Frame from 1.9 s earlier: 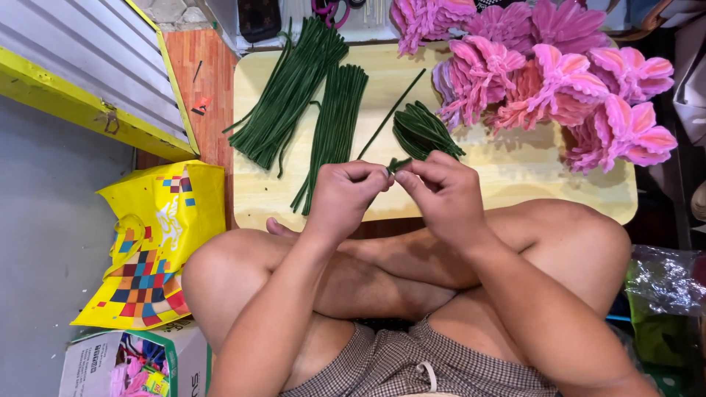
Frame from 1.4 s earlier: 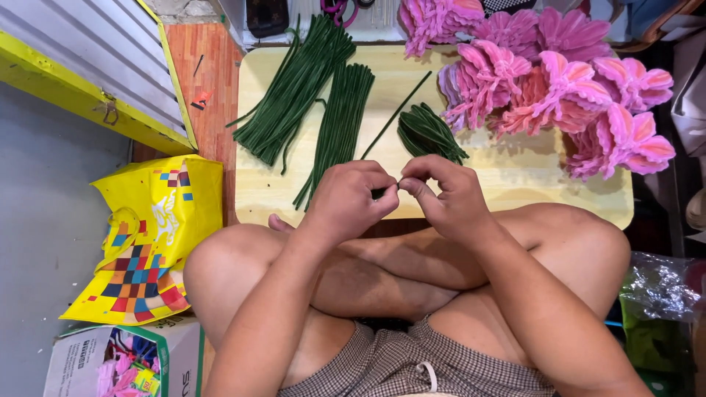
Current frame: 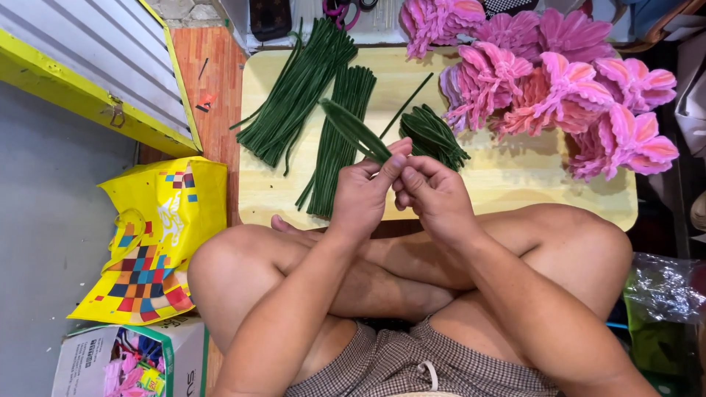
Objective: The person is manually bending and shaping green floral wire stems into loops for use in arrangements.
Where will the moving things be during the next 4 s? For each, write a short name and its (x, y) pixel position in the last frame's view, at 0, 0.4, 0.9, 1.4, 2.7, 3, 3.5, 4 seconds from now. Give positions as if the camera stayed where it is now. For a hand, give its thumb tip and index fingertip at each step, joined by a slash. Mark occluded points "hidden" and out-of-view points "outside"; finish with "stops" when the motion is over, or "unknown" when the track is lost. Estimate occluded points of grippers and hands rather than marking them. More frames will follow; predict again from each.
green pipe-cleaner leaf: (356, 131) (378, 119) (360, 125) (378, 140) hidden hidden hidden hidden
green pipe-cleaner stem: (404, 108) (404, 108) (404, 108) (404, 108) (460, 125) (458, 149) (443, 167) (412, 192)
left hand: (408, 157)/(411, 146) (414, 163)/(420, 171) (400, 149)/(403, 152) (286, 104)/(285, 95) (386, 164)/(393, 158) (390, 170)/(395, 164) (398, 171)/(402, 167) (369, 127)/(366, 115)
right hand: (403, 164)/(396, 167) (405, 165)/(397, 189) (401, 171)/(396, 194) (414, 172)/(405, 187) (447, 117)/(449, 108) (534, 113)/(508, 114) (509, 112)/(489, 116) (486, 129)/(467, 150)

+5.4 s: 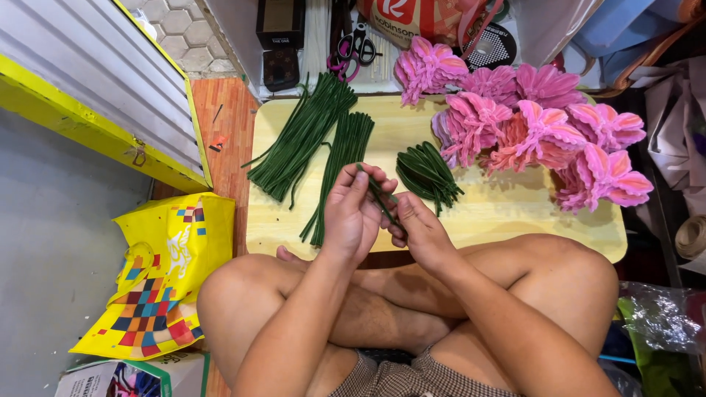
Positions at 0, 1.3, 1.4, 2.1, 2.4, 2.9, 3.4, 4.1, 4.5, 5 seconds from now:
green pipe-cleaner stem: (379, 198) (331, 158) (316, 158) (326, 165) (318, 164) (338, 166) (368, 179) (405, 203) (340, 148) (302, 141)
green pipe-cleaner stem: hidden hidden hidden hidden (359, 177) (414, 214) (413, 280) (405, 194) (387, 192) (389, 185)
left hand: (362, 173)/(368, 171) (334, 166)/(338, 151) (321, 161)/(317, 146) (330, 170)/(327, 161) (329, 167)/(326, 154) (342, 175)/(337, 167) (371, 190)/(368, 183) (388, 188)/(397, 199) (361, 172)/(366, 171) (327, 162)/(336, 165)
right hand: (404, 196)/(386, 207) (374, 167)/(373, 161) (352, 196)/(350, 189) (340, 203)/(342, 209) (365, 177)/(353, 168) (400, 189)/(410, 226) (389, 227)/(396, 252) (403, 205)/(405, 234) (409, 209)/(404, 208) (466, 175)/(460, 170)

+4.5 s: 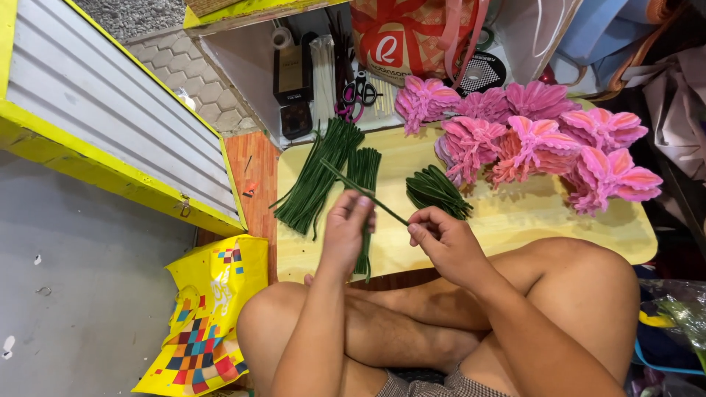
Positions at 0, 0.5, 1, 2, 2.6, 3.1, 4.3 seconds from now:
green pipe-cleaner stem: (344, 180) (312, 178) (432, 230) (455, 214) (469, 221) (460, 214) (417, 237)
green pipe-cleaner stem: (392, 213) (392, 206) (447, 256) (460, 223) (471, 226) (460, 214) (392, 271)
left hand: (367, 198)/(371, 197) (337, 193)/(344, 195) (437, 250)/(436, 256) (434, 234)/(444, 226) (447, 243)/(451, 230) (430, 230)/(436, 229) (408, 241)/(415, 240)
right hand: (413, 226)/(409, 225) (459, 190)/(454, 186) (434, 198)/(429, 189) (505, 168)/(494, 162) (541, 174)/(527, 173) (529, 172)/(516, 173) (424, 231)/(419, 236)

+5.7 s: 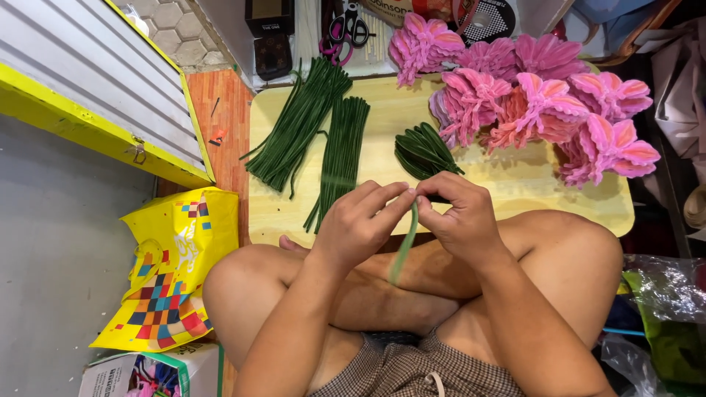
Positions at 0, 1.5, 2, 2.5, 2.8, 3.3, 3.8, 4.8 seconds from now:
green pipe-cleaner stem: (415, 210) (408, 217) (394, 193) (402, 182) (402, 198) (412, 221) (388, 181) (384, 180)
green pipe-cleaner stem: (405, 245) (397, 163) (394, 193) (403, 220) (412, 228) (403, 226) (388, 181) (384, 180)
left hand: (401, 194)/(414, 192) (395, 210)/(394, 214) (384, 186)/(387, 190) (400, 189)/(397, 179) (395, 188)/(395, 189) (388, 173)/(389, 175) (371, 167)/(375, 170) (363, 160)/(362, 155)
right hand: (418, 195)/(413, 195) (418, 193)/(392, 183) (400, 197)/(396, 193) (410, 188)/(409, 186) (400, 193)/(401, 193) (397, 196)/(392, 194) (399, 192)/(387, 196) (400, 192)/(393, 195)

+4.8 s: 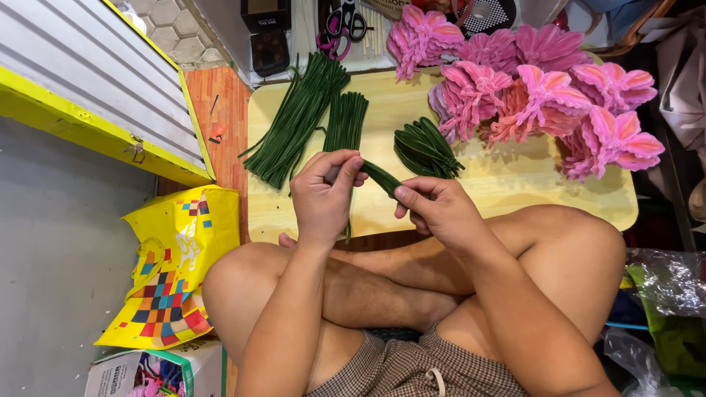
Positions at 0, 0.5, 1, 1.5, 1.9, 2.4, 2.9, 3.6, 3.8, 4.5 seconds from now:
green pipe-cleaner stem: (381, 178) (371, 175) (410, 127) (389, 140) (386, 136) (385, 131) (371, 136) (385, 179) (385, 187) (367, 197)
green pipe-cleaner stem: (381, 178) (371, 175) (410, 127) (389, 140) (386, 136) (385, 131) (371, 136) (385, 179) (385, 187) (367, 197)
left hand: (358, 157)/(358, 152) (332, 151)/(319, 133) (369, 167)/(348, 127) (411, 214)/(420, 169) (412, 193)/(416, 159) (411, 184)/(410, 149) (394, 180)/(397, 147) (367, 180)/(371, 175) (382, 189)/(385, 185) (378, 194)/(379, 201)
right hand: (397, 189)/(390, 192) (411, 198)/(408, 190) (428, 167)/(423, 164) (417, 173)/(411, 177) (419, 172)/(440, 142) (429, 159)/(433, 147) (423, 154)/(425, 146) (401, 177)/(401, 178) (389, 184)/(389, 186) (384, 191)/(383, 191)

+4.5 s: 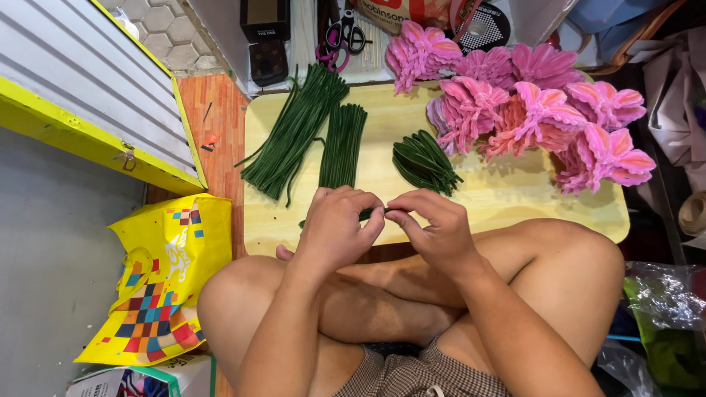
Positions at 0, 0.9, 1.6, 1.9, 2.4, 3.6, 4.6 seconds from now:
green pipe-cleaner stem: (371, 213) (393, 203) (383, 202) (377, 218) (374, 215) (361, 164) (401, 154)
green pipe-cleaner stem: (371, 213) (393, 203) (383, 202) (377, 218) (374, 215) (361, 164) (401, 154)
left hand: (382, 210)/(382, 217) (385, 199)/(388, 204) (387, 200)/(386, 205) (386, 215)/(384, 221) (385, 213)/(385, 218) (400, 192)/(404, 189) (343, 169)/(341, 155)
right hand: (389, 207)/(387, 207) (400, 209)/(401, 207) (396, 204)/(396, 203) (392, 209)/(390, 215) (390, 213)/(391, 214) (393, 207)/(395, 231) (416, 191)/(413, 205)

